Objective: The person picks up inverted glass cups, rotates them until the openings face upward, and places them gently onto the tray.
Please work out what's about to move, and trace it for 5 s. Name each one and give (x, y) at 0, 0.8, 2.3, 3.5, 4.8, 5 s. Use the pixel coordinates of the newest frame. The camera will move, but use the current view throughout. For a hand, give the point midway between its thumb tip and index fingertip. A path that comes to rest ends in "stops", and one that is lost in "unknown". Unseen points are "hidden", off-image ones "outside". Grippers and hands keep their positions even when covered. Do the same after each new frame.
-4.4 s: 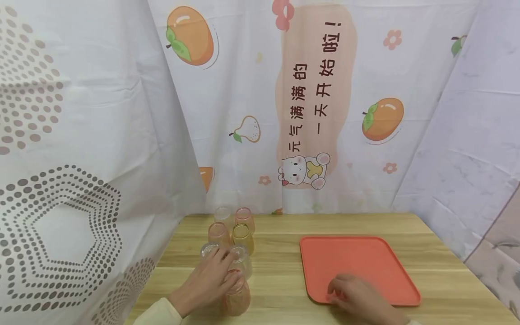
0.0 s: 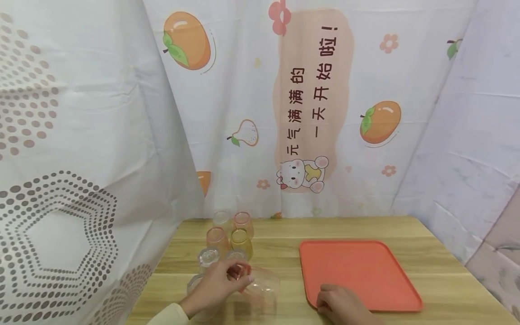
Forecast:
pink glass cup: (259, 283) (265, 282) (279, 285) (305, 266) (330, 252) (330, 251)
left hand: (248, 277) (254, 278) (263, 281) (279, 303) (306, 308) (307, 308)
right hand: (318, 318) (310, 305) (293, 295) (314, 278) (338, 266) (339, 265)

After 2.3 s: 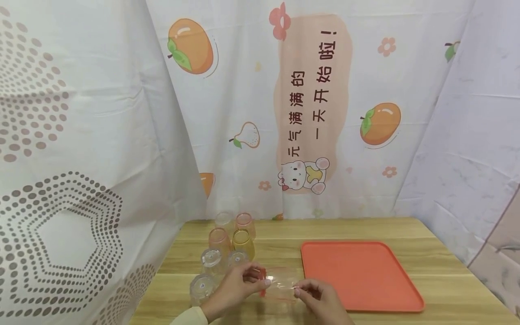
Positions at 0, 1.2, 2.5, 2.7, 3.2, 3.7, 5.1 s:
pink glass cup: (280, 284) (306, 265) (330, 251) (331, 251) (341, 250) (361, 247) (382, 243)
left hand: (265, 280) (280, 302) (307, 308) stops
right hand: (294, 294) (315, 277) (339, 265) (340, 265) (352, 262) (369, 256) (385, 248)

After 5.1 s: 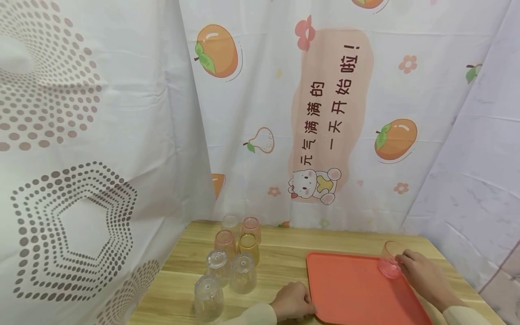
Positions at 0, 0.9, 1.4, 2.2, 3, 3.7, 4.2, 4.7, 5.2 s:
left hand: (313, 317) (312, 317) (312, 317) (312, 318) (312, 318) (312, 317) (308, 317) (298, 303) (275, 283)
right hand: (395, 265) (397, 266) (395, 266) (372, 293) (343, 315) outside stops

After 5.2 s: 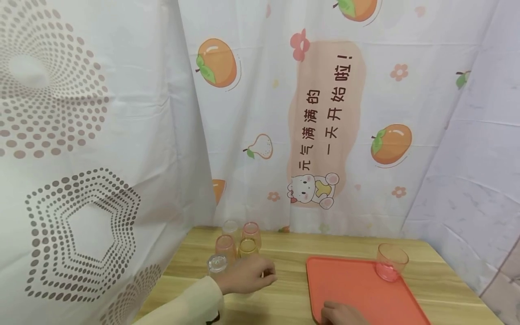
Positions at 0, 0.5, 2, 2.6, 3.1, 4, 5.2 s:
clear glass cup: (209, 301) (209, 301) (209, 301) (210, 300) (210, 300) (213, 299) (225, 295)
left hand: (274, 285) (242, 280) (206, 295) (210, 296) (211, 298) (210, 296) (223, 296)

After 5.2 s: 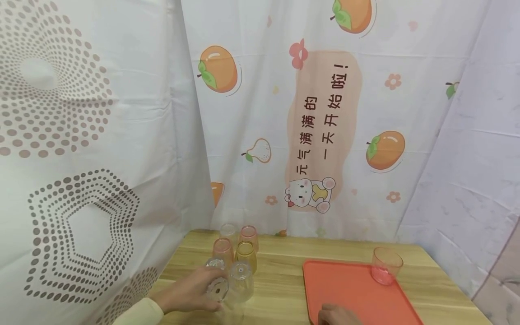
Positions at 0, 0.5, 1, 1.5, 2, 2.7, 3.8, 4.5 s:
clear glass cup: (223, 297) (233, 300) (246, 296) (261, 293) (267, 291) (272, 288) (291, 290) (305, 287)
left hand: (222, 298) (231, 300) (244, 297) (256, 294) (261, 291) (267, 290) (279, 291) (281, 303)
right hand: outside outside outside outside outside (309, 322) (307, 302) (320, 294)

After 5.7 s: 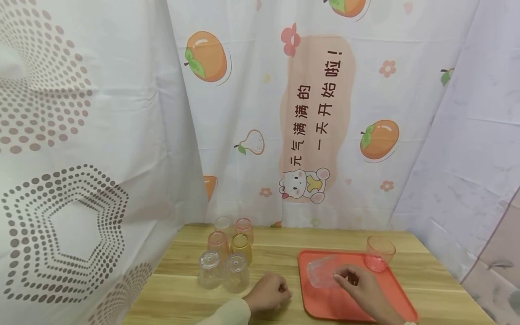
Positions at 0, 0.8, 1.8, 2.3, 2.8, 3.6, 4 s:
clear glass cup: (324, 272) (343, 266) (371, 268) (378, 273) (385, 277) stops
left hand: (288, 302) (297, 310) (300, 313) stops
right hand: (334, 279) (352, 274) (377, 272) (384, 278) (388, 281) (388, 281) (379, 278)

